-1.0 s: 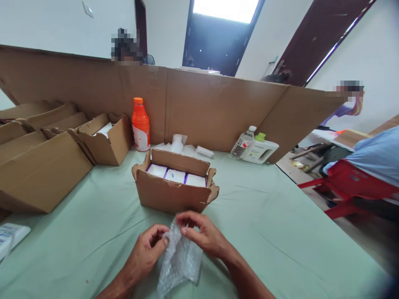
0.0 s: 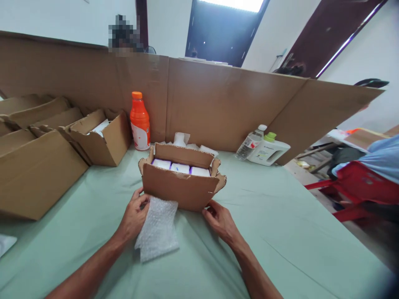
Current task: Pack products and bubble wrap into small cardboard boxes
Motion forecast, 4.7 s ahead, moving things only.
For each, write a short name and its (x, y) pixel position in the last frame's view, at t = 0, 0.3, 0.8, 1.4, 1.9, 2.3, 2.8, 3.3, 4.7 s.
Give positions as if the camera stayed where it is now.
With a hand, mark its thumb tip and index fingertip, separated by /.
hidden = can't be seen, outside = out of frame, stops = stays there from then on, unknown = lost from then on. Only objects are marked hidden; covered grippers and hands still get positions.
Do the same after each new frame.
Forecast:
long bubble wrap sheet: (158, 228) (158, 219) (151, 232) (160, 250) (159, 278) outside outside (142, 249) (139, 274)
left hand: (154, 201)/(156, 204) (159, 195)/(158, 198) (146, 208)/(147, 207) (151, 238)/(152, 233) outside outside/(118, 269) outside (121, 269)/(128, 257) (123, 289)/(130, 268)
right hand: (204, 209)/(200, 207) (204, 203)/(200, 200) (167, 264)/(168, 219) (181, 236)/(169, 229) (173, 193)/(173, 196) (176, 224)/(170, 217) (152, 253)/(145, 242) outside/(144, 276) outside/(136, 294)

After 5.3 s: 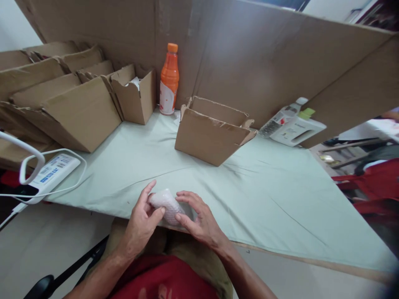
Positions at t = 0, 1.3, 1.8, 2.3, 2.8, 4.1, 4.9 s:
long bubble wrap sheet: (168, 207) (242, 187) (266, 114) (228, 130) (188, 185) (207, 196) (177, 203)
left hand: (165, 207)/(154, 183) (197, 120)/(208, 105) (190, 136)/(197, 135) (211, 152)/(212, 127) (185, 192)/(187, 178) (162, 185)/(169, 176) (173, 189)/(170, 178)
right hand: (177, 215)/(174, 201) (252, 186)/(245, 188) (270, 118)/(268, 114) (233, 134)/(231, 131) (194, 182)/(199, 189) (257, 183)/(256, 184) (179, 196)/(170, 194)

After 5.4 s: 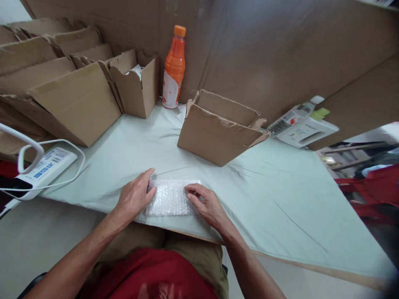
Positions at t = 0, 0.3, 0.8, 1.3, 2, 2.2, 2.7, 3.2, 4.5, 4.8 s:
long bubble wrap sheet: (173, 198) (177, 197) (176, 200) (180, 200) (225, 123) (249, 86) (221, 121) (227, 122) (295, 170) hidden
cardboard box with purple-and-white products: (220, 130) (220, 130) (220, 130) (220, 130) (220, 130) (220, 130) (220, 130) (220, 130) (320, 182) outside
left hand: (152, 187)/(152, 170) (150, 191)/(150, 175) (151, 193)/(152, 191) (158, 193)/(157, 176) (197, 104)/(194, 99) (225, 63)/(226, 63) (202, 112)/(204, 113) unknown
right hand: (188, 195)/(182, 192) (202, 187)/(201, 184) (199, 190)/(203, 192) (203, 196)/(205, 177) (272, 133)/(273, 119) (287, 98)/(284, 97) (246, 133)/(243, 132) (248, 111)/(247, 125) (303, 205)/(344, 193) (361, 208)/outside

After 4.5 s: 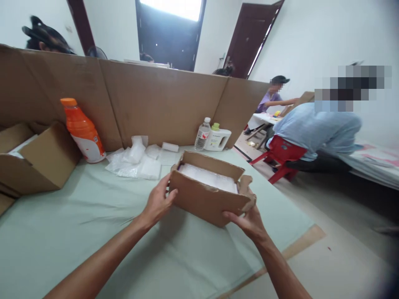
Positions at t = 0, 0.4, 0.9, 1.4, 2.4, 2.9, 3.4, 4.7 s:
cardboard box with purple-and-white products: (210, 193) (267, 171) (259, 153) (199, 157) stops
cardboard box with white product: (34, 159) (34, 159) (34, 159) (34, 159) (41, 152) (50, 157) (33, 233) (71, 224)
left hand: (175, 191)/(174, 174) (195, 222)/(199, 205) (191, 229)/(197, 220) (194, 229)/(198, 220) (11, 167)/(11, 152) (19, 160)/(24, 162) outside outside
right hand: (223, 209)/(240, 183) (256, 187)/(288, 177) (244, 164)/(273, 159) unknown

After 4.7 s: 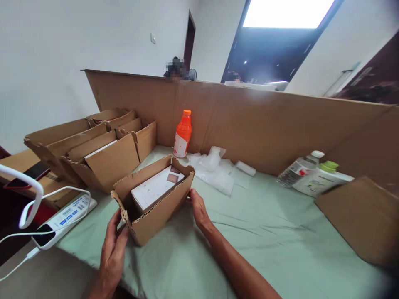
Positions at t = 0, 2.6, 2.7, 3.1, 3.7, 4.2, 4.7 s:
cardboard box with white product: (155, 198) (202, 223) (199, 222) (200, 203) (195, 200) (198, 198) (199, 200)
bubble wrap pouch: (213, 159) (213, 159) (213, 159) (213, 159) (213, 159) (238, 167) (259, 264)
left hand: (125, 222)/(121, 208) (166, 233)/(161, 200) (166, 233)/(161, 202) (170, 207)/(165, 195) (167, 215)/(164, 211) (171, 215)/(166, 211) unknown
right hand: (192, 188)/(181, 192) (265, 187)/(253, 184) (258, 207)/(248, 204) (240, 208)/(227, 195) (217, 180)/(213, 175) (241, 174)/(241, 168) (270, 240)/(264, 238)

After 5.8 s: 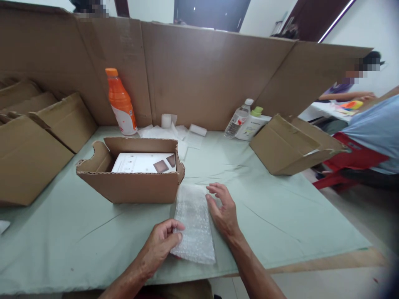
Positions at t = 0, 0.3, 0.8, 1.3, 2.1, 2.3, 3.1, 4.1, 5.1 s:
bubble wrap pouch: (193, 224) (193, 234) (190, 226) (188, 219) (189, 219) (187, 216) (189, 222) (178, 234) (118, 147)
left hand: (187, 234)/(184, 231) (184, 246)/(183, 244) (178, 237)/(180, 227) (173, 248)/(177, 225) (175, 225)/(177, 226) (173, 224)/(175, 208) (179, 219)/(176, 226) (164, 233)/(168, 232) (93, 168)/(92, 158)
right hand: (207, 196)/(203, 190) (190, 207)/(183, 199) (214, 238)/(204, 216) (197, 241)/(190, 228) (205, 245)/(201, 236) (197, 238)/(189, 229) (201, 219)/(199, 214) (190, 239)/(186, 222) (120, 135)/(119, 132)

